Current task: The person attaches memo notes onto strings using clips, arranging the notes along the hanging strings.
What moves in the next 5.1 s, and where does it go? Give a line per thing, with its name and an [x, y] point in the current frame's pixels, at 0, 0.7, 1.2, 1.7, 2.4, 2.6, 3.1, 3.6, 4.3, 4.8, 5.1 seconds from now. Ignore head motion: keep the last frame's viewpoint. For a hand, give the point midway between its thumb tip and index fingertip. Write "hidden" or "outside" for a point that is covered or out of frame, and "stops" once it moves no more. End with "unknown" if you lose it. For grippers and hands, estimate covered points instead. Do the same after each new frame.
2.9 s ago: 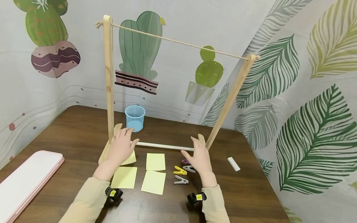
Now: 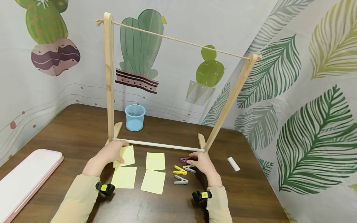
yellow memo note: [126, 157] [124, 156] [123, 156] [123, 153] [127, 143] [128, 141] [132, 136] [134, 126] [134, 96] [135, 74] [134, 62]
purple clothespin: [185, 160] [185, 160] [185, 158] [184, 152] [180, 152] [177, 152] [173, 148] [172, 139] [171, 111] [160, 79] [155, 45]
left hand: [127, 155] [126, 153] [125, 147] [125, 145] [126, 138] [125, 136] [129, 132] [131, 122] [127, 91] [127, 68] [126, 54]
right hand: [189, 159] [188, 159] [188, 159] [187, 154] [184, 150] [181, 149] [179, 146] [176, 136] [173, 105] [163, 72] [158, 36]

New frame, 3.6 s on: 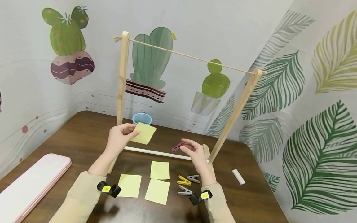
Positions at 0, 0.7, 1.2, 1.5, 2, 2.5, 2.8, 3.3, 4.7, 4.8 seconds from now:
yellow memo note: [143, 133] [144, 104] [147, 85] [147, 74] [148, 63] stops
purple clothespin: [178, 147] [178, 119] [169, 90] [166, 60] [156, 34] [154, 37] [153, 41] [152, 45] stops
left hand: [139, 129] [138, 100] [139, 78] [139, 66] [138, 54] [139, 53] [139, 52] [139, 53] [135, 56] [134, 57]
right hand: [182, 144] [180, 114] [172, 83] [169, 51] [158, 25] [156, 27] [155, 30] [150, 33] [151, 31] [153, 30]

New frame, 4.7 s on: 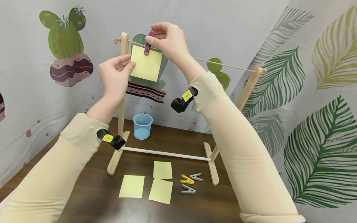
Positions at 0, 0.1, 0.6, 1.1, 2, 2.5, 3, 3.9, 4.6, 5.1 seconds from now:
left hand: [133, 57] [133, 58] [130, 69] [138, 96] [153, 138] [160, 151] [162, 160] [162, 168] stops
right hand: [149, 31] [151, 30] [163, 36] [180, 79] [200, 140] [201, 154] [199, 159] [200, 174] [201, 179] [201, 177]

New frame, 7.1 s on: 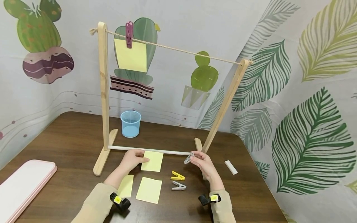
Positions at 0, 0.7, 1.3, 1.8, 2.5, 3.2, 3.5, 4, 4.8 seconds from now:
yellow memo note: [152, 162] [151, 159] [152, 157] [154, 149] [157, 129] [162, 90] [165, 76] [163, 65] [162, 65]
gray clothespin: [189, 159] [186, 159] [185, 157] [183, 146] [180, 120] [177, 77] [176, 59] [174, 37] [167, 42]
left hand: [147, 158] [146, 156] [148, 154] [149, 146] [153, 123] [158, 83] [159, 68] [156, 56] [155, 57]
right hand: [191, 156] [189, 157] [188, 154] [186, 142] [182, 116] [180, 71] [178, 52] [175, 30] [169, 30]

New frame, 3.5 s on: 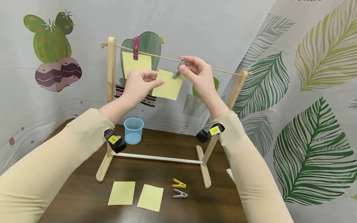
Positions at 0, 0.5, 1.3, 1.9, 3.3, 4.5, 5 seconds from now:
yellow memo note: [168, 85] [167, 74] stops
gray clothespin: [178, 69] [177, 49] [170, 53] [167, 56] stops
left hand: [163, 77] [160, 66] [159, 67] [159, 66] [157, 73] [153, 86] [148, 105]
right hand: [181, 63] [178, 43] [172, 43] [167, 46] [167, 46] [183, 56] [185, 87]

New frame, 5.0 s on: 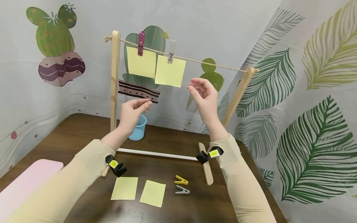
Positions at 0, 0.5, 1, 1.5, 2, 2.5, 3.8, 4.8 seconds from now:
yellow memo note: [124, 188] [124, 188] [124, 188] [124, 188] [124, 188] [124, 188] [127, 187] [130, 179]
left hand: [151, 101] [146, 118] [138, 130] [136, 138] [135, 147] [137, 155] [136, 178] [137, 170]
right hand: [191, 83] [191, 113] [186, 135] [182, 148] [182, 157] [180, 163] [177, 180] [179, 180]

